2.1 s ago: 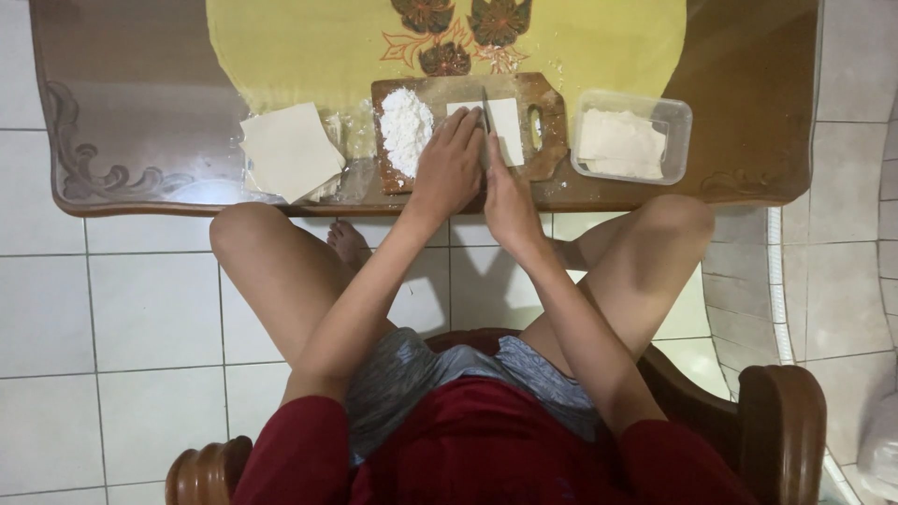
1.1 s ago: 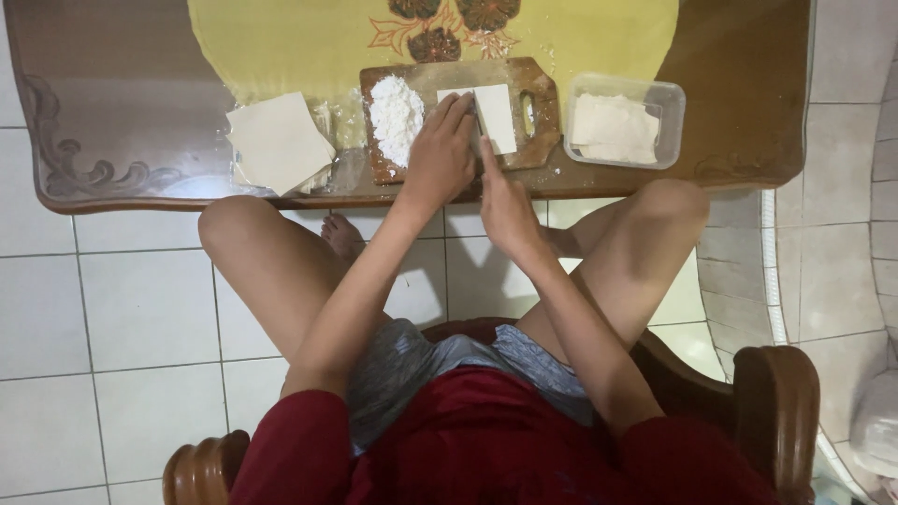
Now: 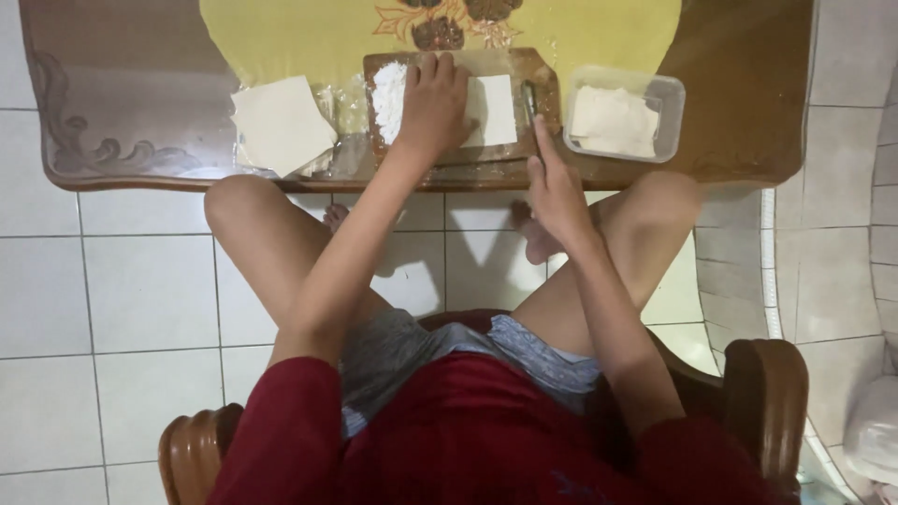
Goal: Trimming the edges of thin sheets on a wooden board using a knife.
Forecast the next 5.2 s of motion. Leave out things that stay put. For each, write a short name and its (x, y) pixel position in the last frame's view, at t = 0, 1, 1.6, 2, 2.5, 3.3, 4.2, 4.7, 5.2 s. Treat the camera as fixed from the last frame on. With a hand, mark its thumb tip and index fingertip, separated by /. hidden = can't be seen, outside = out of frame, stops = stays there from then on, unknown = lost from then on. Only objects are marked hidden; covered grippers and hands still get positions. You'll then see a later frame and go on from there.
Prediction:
black-handled knife: (533, 112) (531, 116) (535, 119) (539, 112) (506, 135) (503, 133) (470, 117) stops
small dough sheet: (484, 111) (493, 121) (493, 126) (489, 114) (473, 115) (468, 111) stops
left hand: (476, 119)/(459, 78) (481, 107)/(493, 78) (494, 116)/(471, 80) (468, 110)/(476, 84) (447, 125)/(443, 88) (420, 139)/(451, 88) (456, 152)/(463, 119) (464, 149)/(463, 127) (464, 144)/(463, 130)
right hand: (536, 159)/(541, 113) (529, 153)/(533, 114) (533, 155)/(537, 114) (538, 150)/(543, 109) (506, 180)/(511, 139) (502, 173)/(506, 134) (472, 178)/(470, 138) (463, 184)/(461, 141) (454, 185)/(449, 153)

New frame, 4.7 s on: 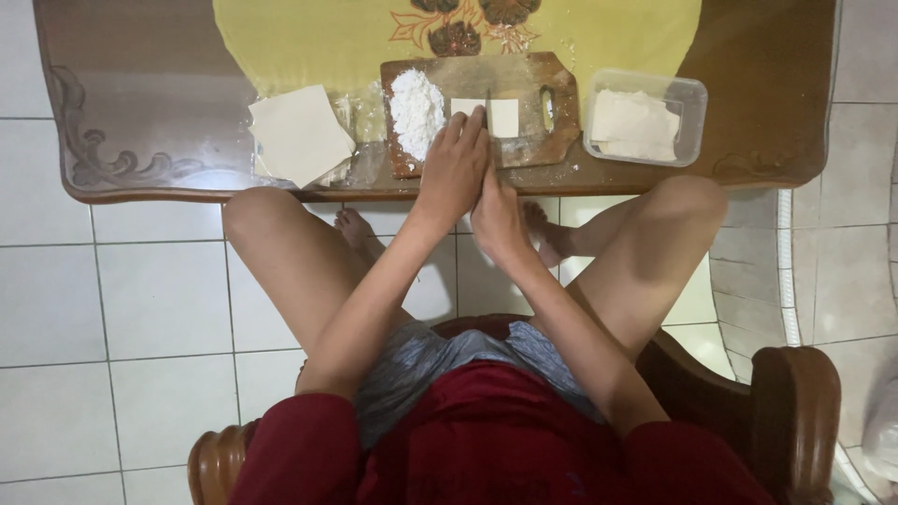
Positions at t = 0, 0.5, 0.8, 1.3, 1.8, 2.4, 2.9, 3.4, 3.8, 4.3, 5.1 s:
black-handled knife: (490, 123) (489, 125) (489, 121) (489, 152) (527, 144) (530, 142) (558, 132) (640, 97) (629, 100) (690, 127) (630, 102)
small dough sheet: (485, 116) (486, 118) (487, 118) (489, 120) (494, 124) (496, 124) (509, 128) (508, 127) (526, 130) (624, 120) (614, 116)
left hand: (484, 158)/(483, 136) (484, 152)/(483, 139) (479, 152)/(482, 137) (488, 162)/(483, 133) (459, 127)/(469, 104) (472, 152)/(473, 112) (507, 124)/(524, 123) (508, 145)/(507, 108) (511, 152)/(543, 107) (587, 109)/(601, 75) (299, 137)/(244, 123)
right hand: (485, 194)/(482, 150) (477, 195)/(471, 163) (493, 184)/(491, 137) (490, 220)/(494, 170) (526, 196)/(532, 153) (527, 193)/(534, 153) (548, 185)/(561, 143) (599, 159)/(661, 81) (621, 161)/(653, 87) (642, 146)/(728, 90) (595, 139)/(688, 70)

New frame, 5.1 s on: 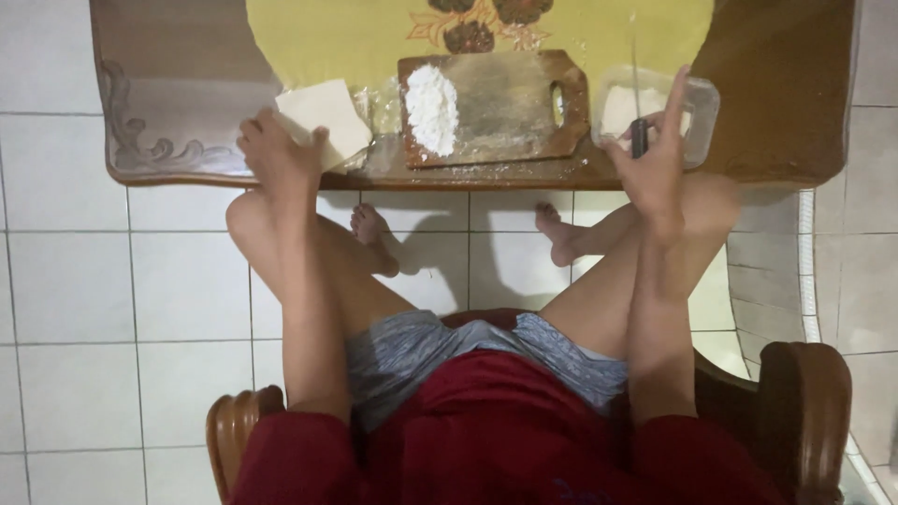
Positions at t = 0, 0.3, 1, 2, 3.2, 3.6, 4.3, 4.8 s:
black-handled knife: (637, 101) (630, 105) (585, 60) (478, 93) (496, 90) (510, 82) (531, 70) (557, 59)
square dough sheet: (326, 121) (333, 127) (505, 102) (474, 96) (468, 101) (471, 103) (472, 101) (490, 99)
left hand: (322, 131)/(273, 116) (292, 110)/(288, 108) (481, 71)/(500, 58) (473, 115)/(472, 90) (472, 111)/(473, 88) (474, 109)/(476, 81) (469, 90)/(467, 57) (482, 110)/(507, 85)
right hand: (603, 137)/(693, 70) (605, 143)/(681, 82) (539, 116)/(610, 32) (506, 139)/(490, 100) (509, 120)/(496, 86) (519, 109)/(503, 75) (532, 103)/(547, 62) (521, 99)/(579, 27)

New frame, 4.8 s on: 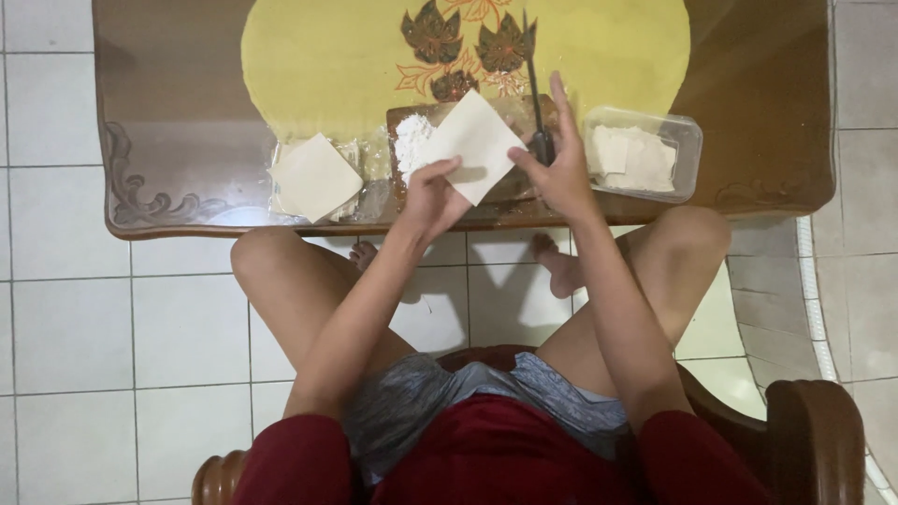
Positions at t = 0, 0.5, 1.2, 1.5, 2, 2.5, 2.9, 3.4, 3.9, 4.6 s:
black-handled knife: (536, 107) (481, 135) (488, 142) (491, 144) (497, 138) (502, 124) (536, 108) (519, 115) (504, 145) (449, 148)
square dough sheet: (473, 146) (449, 137) (449, 141) (451, 142) (446, 144) (450, 149) (476, 138) (476, 161) (472, 162) (466, 162)
left hand: (464, 160)/(489, 132) (457, 161)/(458, 120) (457, 157)/(466, 128) (456, 156)/(459, 127) (453, 160)/(457, 131) (460, 159)/(463, 126) (444, 151)/(468, 149) (463, 151)/(477, 150) (477, 167)/(479, 151) (465, 172)/(471, 152)
right hand: (502, 147)/(555, 76) (495, 155)/(514, 106) (481, 171)/(492, 122) (481, 162)/(497, 116) (488, 150)/(506, 105) (494, 143)/(529, 102) (504, 151)/(571, 82) (506, 153)/(561, 73) (498, 164)/(517, 104) (473, 177)/(477, 128)

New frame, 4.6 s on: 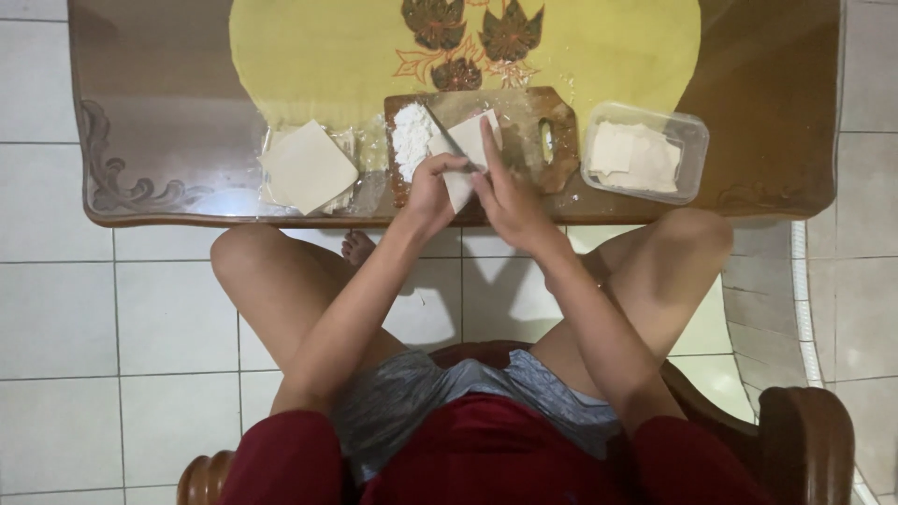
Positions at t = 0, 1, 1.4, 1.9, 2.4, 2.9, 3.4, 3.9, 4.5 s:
black-handled knife: (452, 142) (511, 116) (551, 104) (505, 142) (487, 142) (444, 149) (490, 138) (474, 136) (481, 136)
square dough sheet: (467, 154) (455, 151) (479, 139) (457, 141) (445, 131) (448, 132) (447, 131) (446, 136) (447, 139)
left hand: (466, 165)/(473, 144) (452, 150)/(454, 105) (436, 137)/(474, 112) (460, 122)/(476, 119) (435, 113)/(462, 102) (432, 116)/(466, 105) (432, 118)/(461, 112) (431, 120)/(462, 115) (434, 123)/(461, 122)
right hand: (476, 172)/(482, 121) (492, 144)/(537, 91) (510, 141)/(572, 81) (500, 165)/(519, 106) (467, 177)/(479, 126) (458, 181)/(470, 131) (464, 180)/(472, 131) (486, 162)/(496, 113) (489, 160)/(500, 110)

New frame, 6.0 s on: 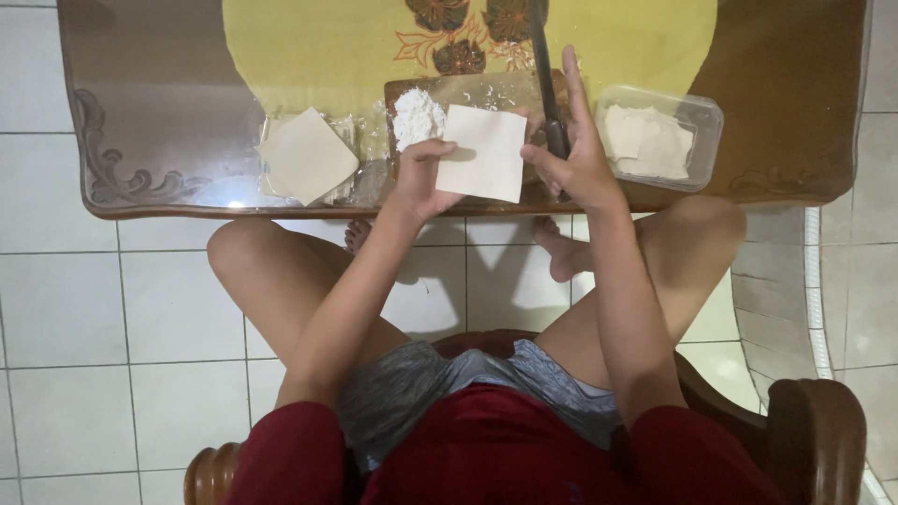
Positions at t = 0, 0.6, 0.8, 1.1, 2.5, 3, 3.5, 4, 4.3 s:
black-handled knife: (546, 93) (469, 131) (462, 127) (474, 131) (509, 123) (476, 135) (452, 134) (475, 112) (474, 109)
square dough sheet: (481, 153) (463, 139) (460, 141) (459, 140) (459, 140) (440, 159) (449, 136) stops
left hand: (456, 151)/(487, 133) (468, 142)/(473, 124) (471, 143)/(477, 126) (468, 138)/(473, 125) (452, 127)/(448, 85) (388, 96)/(442, 81) (445, 136)/(471, 135) (462, 121)/(474, 103) (452, 139)/(465, 127)
right hand: (518, 147)/(574, 51) (520, 137)/(547, 83) (516, 137)/(540, 86) (486, 148)/(499, 102) (510, 120)/(523, 77) (453, 189)/(504, 100) (464, 163)/(491, 96) (486, 140)/(505, 91) (489, 142)/(503, 88)

